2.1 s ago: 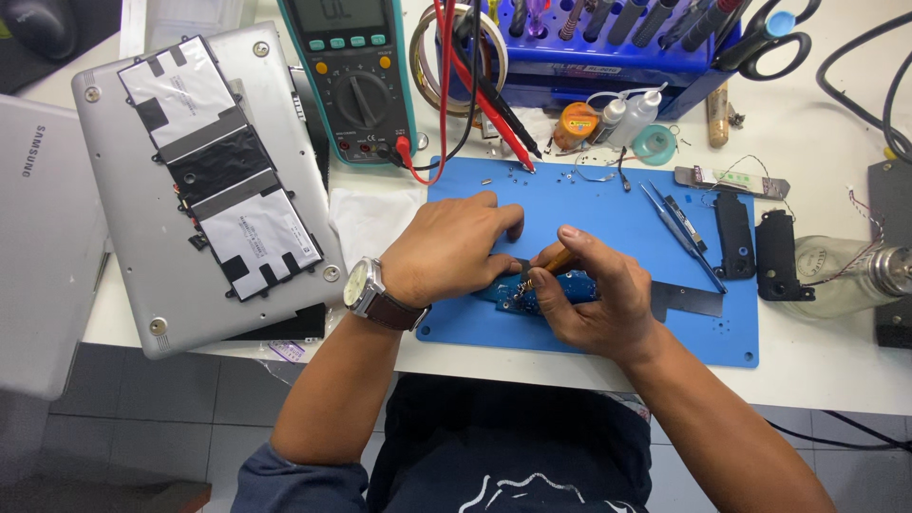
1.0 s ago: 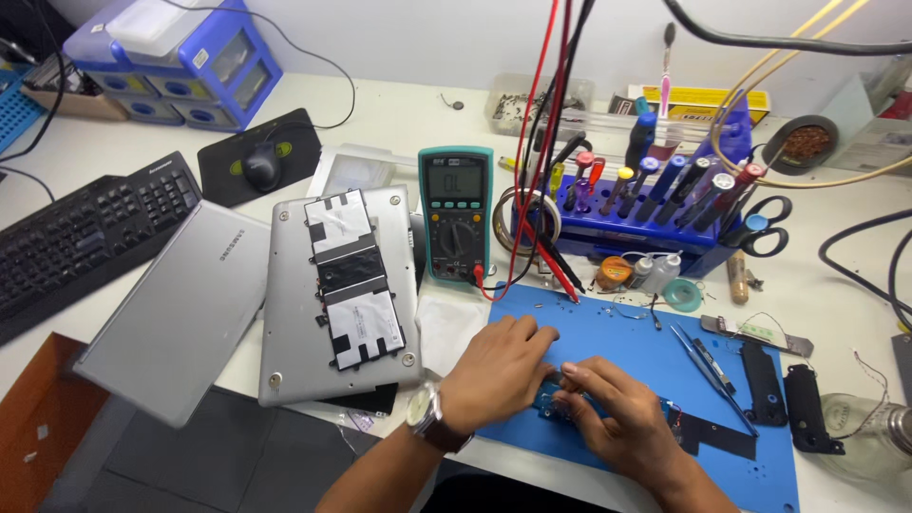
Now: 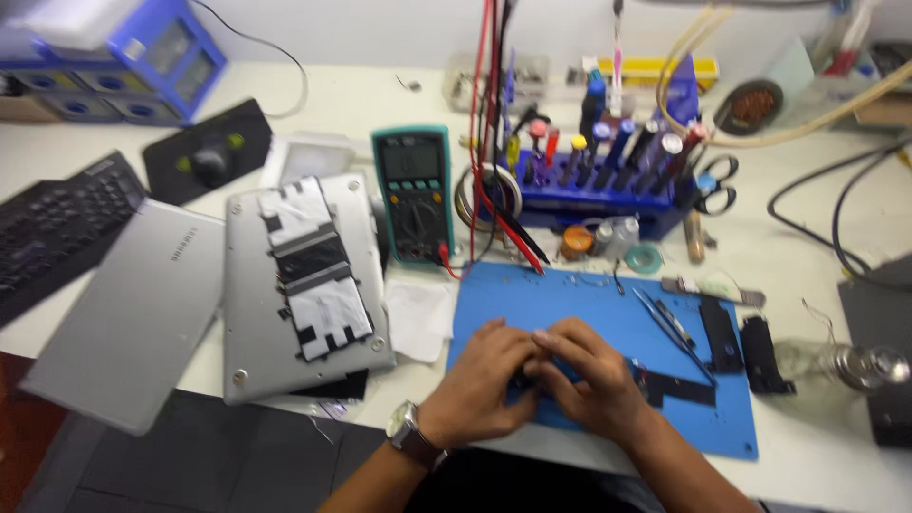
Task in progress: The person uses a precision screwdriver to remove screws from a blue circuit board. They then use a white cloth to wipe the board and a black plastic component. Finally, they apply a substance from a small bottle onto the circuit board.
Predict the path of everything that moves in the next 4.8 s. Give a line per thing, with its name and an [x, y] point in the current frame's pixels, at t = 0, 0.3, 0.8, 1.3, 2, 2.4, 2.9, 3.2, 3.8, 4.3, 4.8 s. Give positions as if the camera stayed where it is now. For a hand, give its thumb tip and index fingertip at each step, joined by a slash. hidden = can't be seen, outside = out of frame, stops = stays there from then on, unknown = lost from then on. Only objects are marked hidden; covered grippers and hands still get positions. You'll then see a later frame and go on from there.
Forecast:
gold precision screwdriver: [543, 345] [547, 341] [547, 337] [552, 337] [549, 344] [547, 346] [545, 344] [544, 340] [549, 337] [584, 313] [599, 312]
blue circuit board: [524, 382] [536, 368] [534, 362] [537, 364] [535, 364] [552, 366] [545, 366] [544, 366] [550, 366] [544, 375] [545, 376]
left hand: [533, 395]/[546, 359] [513, 361]/[544, 338] [500, 346]/[538, 331] [511, 348]/[541, 339] [511, 355]/[540, 342] [510, 357]/[540, 347] [510, 358]/[542, 347] [508, 358]/[538, 348] [509, 358]/[535, 345] [532, 362]/[536, 357] [531, 345]/[528, 346]
right hand: [538, 364]/[537, 332] [540, 354]/[540, 319] [544, 353]/[540, 320] [545, 352]/[549, 313] [541, 360]/[545, 316] [532, 372]/[548, 311] [538, 363]/[536, 323] [538, 365]/[540, 316] [537, 358]/[556, 300] [570, 326]/[623, 268] [586, 317]/[647, 268]

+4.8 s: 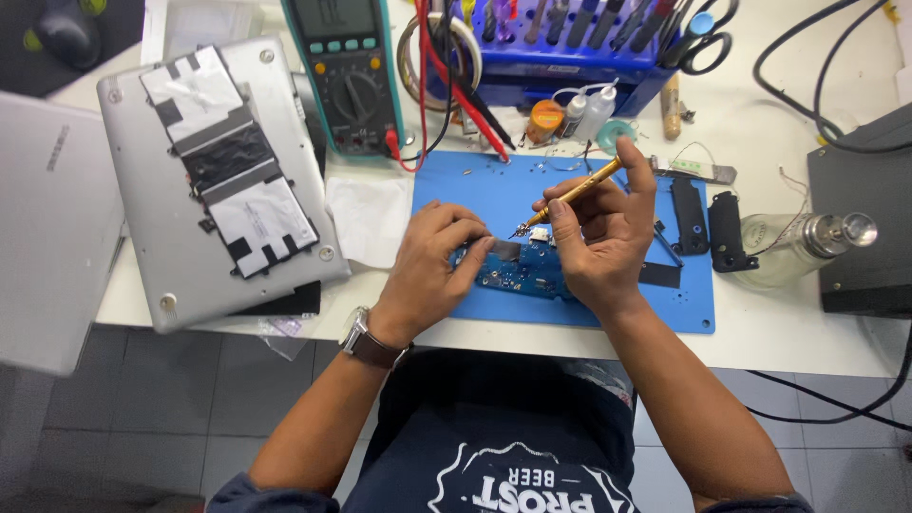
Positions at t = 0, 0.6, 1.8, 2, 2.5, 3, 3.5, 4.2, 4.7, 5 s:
gold precision screwdriver: [570, 194] [590, 187] [582, 207] [574, 219] stops
blue circuit board: [510, 271] [522, 267] [525, 278] [513, 288] [518, 277] [517, 239] [497, 266] [491, 267] [481, 270] [474, 271]
black plate with copper pads: [651, 274] [651, 274] [610, 284] [599, 299] [592, 286] [568, 235] [553, 250] [543, 252] [531, 252] [523, 250]
left hand: [494, 239]/[490, 242] [496, 170]/[483, 181] [499, 304]/[509, 220] [490, 313]/[491, 215] [496, 292]/[502, 230] [497, 226]/[510, 233] [480, 226]/[495, 254] [473, 213]/[483, 253] [478, 206]/[493, 257] [475, 210]/[484, 261]
right hand: [554, 203]/[624, 139] [572, 195]/[648, 136] [593, 211]/[578, 189] [585, 230]/[571, 206] [579, 251]/[577, 227] [583, 273]/[582, 266] [567, 262]/[608, 228] [573, 273]/[587, 242] [524, 274]/[531, 247] [523, 272]/[527, 258]

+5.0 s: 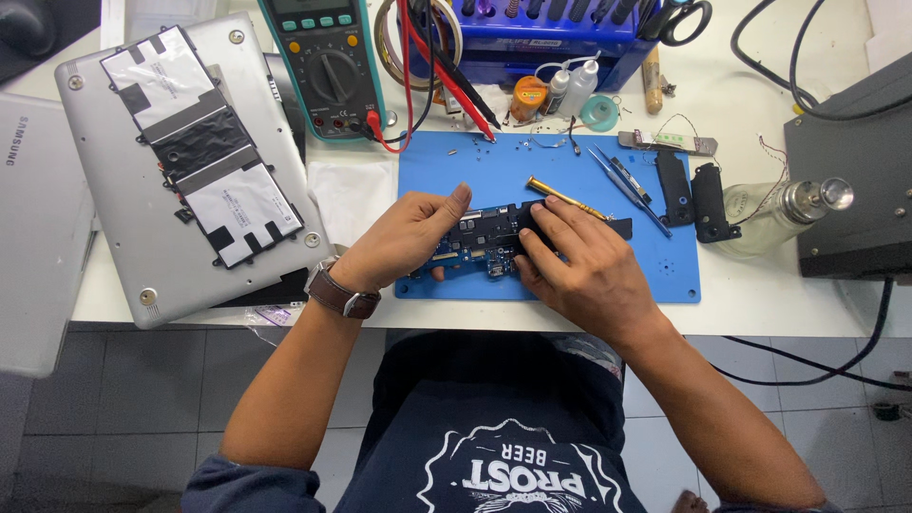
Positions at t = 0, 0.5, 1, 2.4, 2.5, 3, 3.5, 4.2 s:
blue circuit board: [470, 248] [475, 252] [469, 252] [505, 247] [507, 248] [501, 249] [490, 262] [469, 266]
black plate with copper pads: [519, 225] [510, 236] [505, 236] [649, 146] [647, 151] [622, 178] [566, 212] [564, 240]
left hand: [468, 187]/[478, 240] [468, 187]/[479, 244] [468, 188]/[474, 246] [486, 228]/[488, 220] [492, 252]/[483, 209] [477, 281]/[477, 216] [470, 287]/[470, 229] [452, 274]/[446, 224]
right hand: [518, 248]/[522, 233] [521, 253]/[521, 233] [522, 260]/[514, 242] [698, 143]/[678, 129] [697, 147]/[682, 133] [663, 169]/[652, 154] [591, 191]/[579, 189] [583, 215]/[574, 213]

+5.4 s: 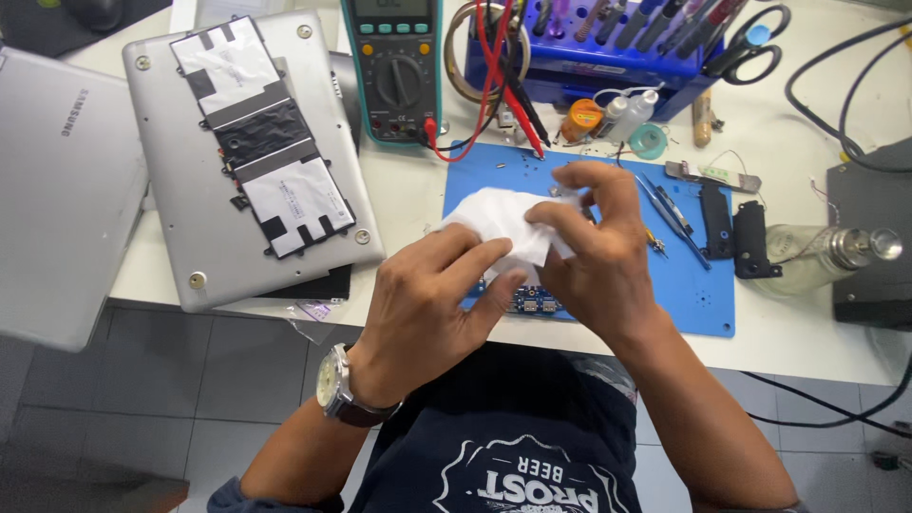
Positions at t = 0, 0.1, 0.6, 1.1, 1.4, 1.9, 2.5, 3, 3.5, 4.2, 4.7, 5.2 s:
black plate with copper pads: hidden hidden hidden [609, 260] [600, 254] [618, 246] [611, 274] [587, 293] [577, 273] [571, 264] stops
white cloth: [507, 229] [544, 215] [641, 251] [708, 260] [668, 271] [689, 278] [668, 275] [647, 284] [639, 257] [601, 262] [608, 264] [594, 263]
left hand: [523, 271]/[513, 247] [520, 255]/[510, 200] [635, 233]/[631, 215] [604, 242]/[547, 238] [587, 249]/[558, 237] [616, 238]/[590, 229] [585, 269]/[589, 218] [567, 317]/[574, 271] [560, 296]/[565, 251] [551, 287]/[563, 240] stops
right hand: [529, 225]/[533, 223] [573, 234]/[587, 223] [679, 302]/[705, 241] [717, 245]/[741, 222] [642, 286]/[646, 278] [619, 290]/[637, 283] [636, 290]/[636, 295] [622, 298]/[624, 278] [610, 278]/[604, 263] [585, 269]/[579, 260] [597, 263]/[591, 254] [578, 272]/[568, 267]

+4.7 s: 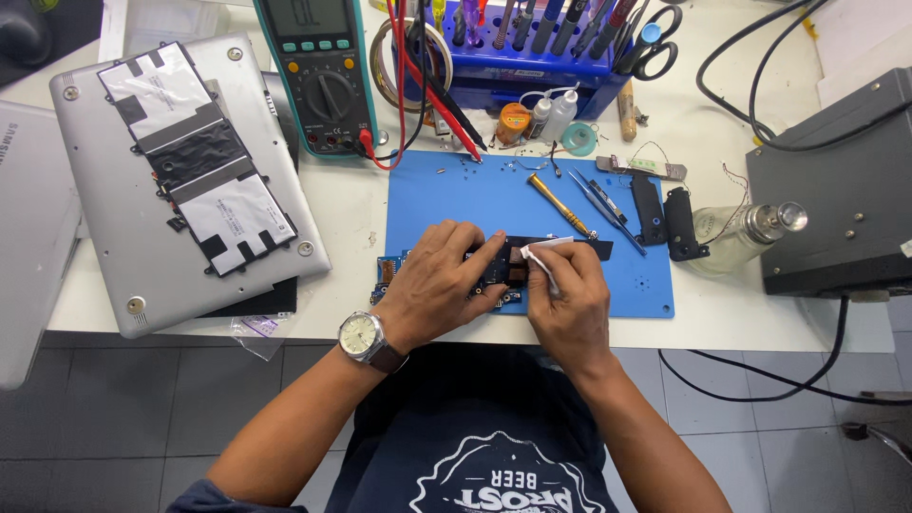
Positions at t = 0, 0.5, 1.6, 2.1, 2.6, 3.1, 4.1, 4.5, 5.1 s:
white cloth: [543, 256] [531, 257] [526, 251] [526, 257] [536, 259] [530, 266] [557, 275] [531, 269] [520, 268]
right hand: [534, 256]/[527, 248] [518, 266]/[508, 262] [514, 255]/[511, 249] [517, 264]/[513, 259] [529, 250]/[524, 248] [522, 258]/[519, 256] [578, 245]/[571, 240] [522, 259]/[528, 237] [527, 250]/[520, 244]

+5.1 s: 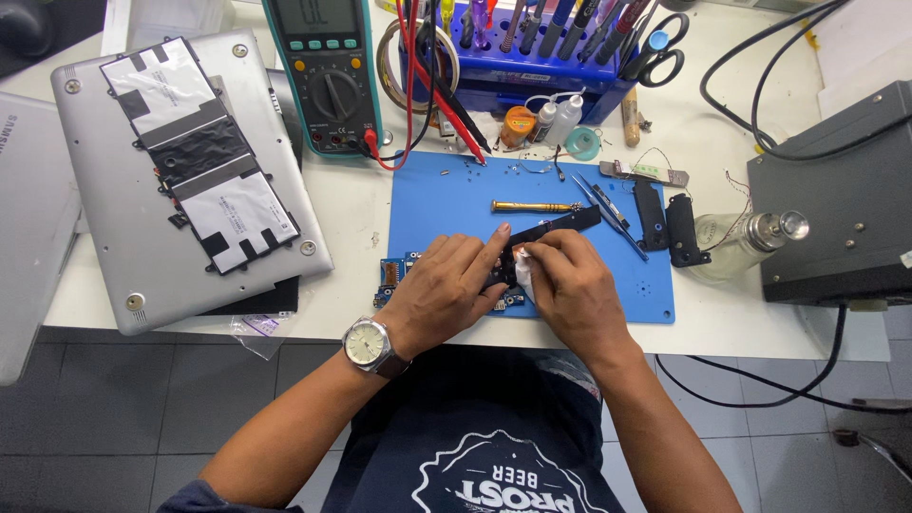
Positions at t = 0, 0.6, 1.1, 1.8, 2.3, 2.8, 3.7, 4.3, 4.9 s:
white cloth: [524, 272] [518, 270] [505, 274] [496, 286] [562, 274] [555, 269] [538, 271] [521, 264] [520, 267]
right hand: [531, 254]/[524, 248] [524, 254]/[523, 253] [509, 258]/[506, 257] [498, 275]/[496, 274] [567, 253]/[557, 231] [549, 264]/[554, 249] [532, 264]/[532, 248] [520, 271]/[513, 267] [523, 271]/[519, 269]

